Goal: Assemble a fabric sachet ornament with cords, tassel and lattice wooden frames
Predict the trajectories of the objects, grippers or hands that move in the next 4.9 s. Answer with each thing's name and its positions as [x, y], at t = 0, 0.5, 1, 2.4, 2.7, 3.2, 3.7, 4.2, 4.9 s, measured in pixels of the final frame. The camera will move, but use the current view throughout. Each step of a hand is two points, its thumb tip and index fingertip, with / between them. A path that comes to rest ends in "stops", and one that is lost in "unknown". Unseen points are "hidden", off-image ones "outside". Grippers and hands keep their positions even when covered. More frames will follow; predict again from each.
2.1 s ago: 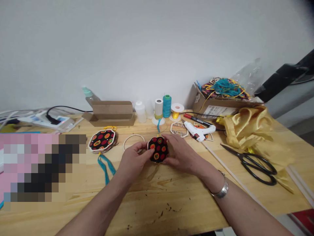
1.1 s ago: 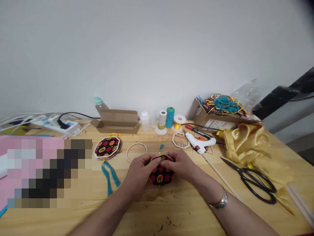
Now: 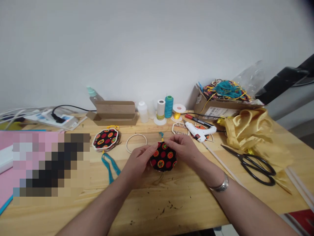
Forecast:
black and red patterned fabric sachet with teal tassel: [163, 157] [160, 149] [159, 145] [151, 139] [150, 139] [153, 140] [154, 142] [158, 144] [159, 148]
left hand: [159, 144]/[160, 156] [162, 149]/[162, 150] [161, 148]/[161, 149] [156, 144]/[153, 145] [156, 144]/[153, 146] [158, 145]/[154, 150] [158, 146]/[154, 153] [162, 149]/[160, 152] [157, 144]/[155, 154]
right hand: [164, 141]/[167, 146] [168, 135]/[167, 147] [164, 141]/[165, 147] [159, 152]/[163, 158] [158, 152]/[163, 157] [157, 150]/[164, 155] [157, 152]/[159, 152] [161, 146]/[161, 147] [162, 144]/[161, 146]

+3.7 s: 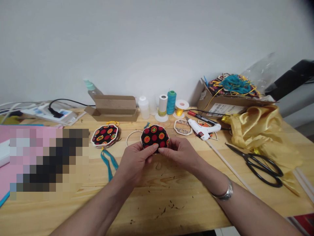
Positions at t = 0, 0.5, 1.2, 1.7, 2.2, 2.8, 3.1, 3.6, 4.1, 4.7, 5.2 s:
black and red patterned fabric sachet with teal tassel: [155, 140] [159, 142] [160, 146] [163, 161] [159, 156] [156, 155] [157, 155] [156, 155] [158, 159] [158, 161] [156, 157]
left hand: [160, 144]/[155, 151] [164, 147]/[161, 150] [159, 142]/[156, 153] [163, 146]/[162, 149] [155, 140]/[157, 144] [159, 144]/[159, 144] [161, 145]/[161, 145] [161, 146]/[161, 145] [165, 151]/[165, 151] [165, 153]/[163, 157] [162, 148]/[162, 147]
right hand: [158, 150]/[161, 151] [163, 144]/[163, 145] [164, 142]/[162, 144] [161, 148]/[165, 149] [163, 142]/[164, 148] [168, 134]/[165, 146] [164, 143]/[165, 148] [170, 140]/[168, 140] [168, 148]/[164, 144] [167, 150]/[165, 150] [175, 134]/[172, 136]

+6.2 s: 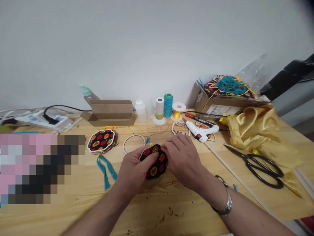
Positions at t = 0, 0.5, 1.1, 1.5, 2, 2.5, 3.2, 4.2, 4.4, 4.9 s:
black and red patterned fabric sachet with teal tassel: [154, 161] [155, 161] [151, 157] [151, 156] [154, 146] [154, 148] [158, 152] [166, 153] [168, 146] [162, 151]
left hand: [160, 153]/[160, 152] [159, 152]/[160, 150] [157, 148]/[157, 146] [155, 146]/[155, 143] [157, 149]/[157, 143] [159, 150]/[158, 146] [161, 154]/[163, 150] [136, 143]/[130, 132] [140, 147]/[142, 165] [163, 152]/[166, 146]
right hand: [165, 149]/[164, 151] [168, 142]/[167, 146] [167, 144]/[166, 147] [162, 147]/[162, 152] [165, 141]/[165, 147] [166, 146]/[162, 146] [175, 135]/[173, 140] [169, 135]/[169, 142] [174, 131]/[173, 138] [168, 135]/[166, 141]

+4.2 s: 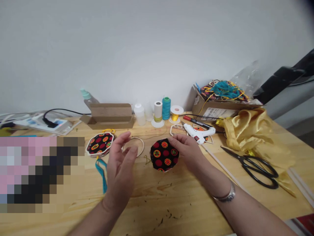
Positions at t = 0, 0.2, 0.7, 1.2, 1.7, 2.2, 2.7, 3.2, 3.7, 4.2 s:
black and red patterned fabric sachet with teal tassel: [164, 155] [167, 148] [160, 153] [156, 153] [152, 153] [152, 153] [152, 153] [152, 153] [158, 163] [160, 166]
left hand: [135, 146]/[129, 135] [139, 149]/[141, 167] [162, 154]/[165, 148] [158, 152]/[161, 146] [157, 152]/[160, 147] [157, 152]/[160, 149] [158, 151]/[159, 148] [157, 153]/[158, 149] [164, 161]/[164, 158] [166, 165]/[166, 164]
right hand: [167, 138]/[167, 144] [172, 133]/[171, 140] [166, 137]/[164, 143] [167, 137]/[164, 139] [167, 143]/[165, 142] [167, 143]/[165, 144] [167, 143]/[164, 146] [169, 138]/[165, 141] [164, 149]/[160, 148] [163, 152]/[161, 151]

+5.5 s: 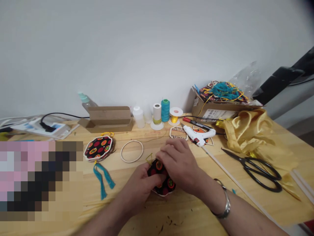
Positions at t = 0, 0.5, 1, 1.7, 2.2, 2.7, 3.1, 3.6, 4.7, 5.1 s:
black and red patterned fabric sachet with teal tassel: [162, 177] [158, 167] [161, 154] [162, 173] [163, 167] [162, 170] [166, 157] [157, 146] [156, 145] [150, 147]
left hand: [168, 178]/[166, 173] [162, 164]/[163, 159] [156, 155]/[158, 155] [158, 158]/[160, 164] [155, 152]/[162, 158] [155, 154]/[159, 161] [162, 160]/[164, 163] [151, 151]/[155, 158] [151, 152]/[154, 156] [152, 154]/[153, 154]
right hand: [161, 158]/[158, 158] [160, 153]/[160, 155] [166, 139]/[166, 145] [158, 158]/[161, 161] [161, 150]/[162, 154] [159, 155]/[160, 158] [165, 141]/[165, 146] [160, 150]/[160, 154] [158, 155]/[156, 154] [157, 154]/[157, 157]

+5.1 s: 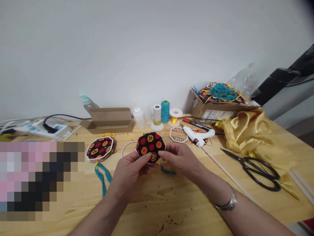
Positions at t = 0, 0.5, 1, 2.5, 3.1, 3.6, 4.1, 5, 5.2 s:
black and red patterned fabric sachet with teal tassel: [151, 147] [147, 145] [147, 146] [152, 151] [154, 152] [155, 151] [154, 152] [162, 157] [161, 158]
left hand: [153, 154]/[153, 154] [152, 151]/[150, 149] [153, 153]/[151, 151] [157, 157]/[156, 153] [163, 161]/[159, 160] [159, 156]/[160, 158] [150, 152]/[154, 158] [153, 152]/[154, 160] [153, 153]/[153, 162]

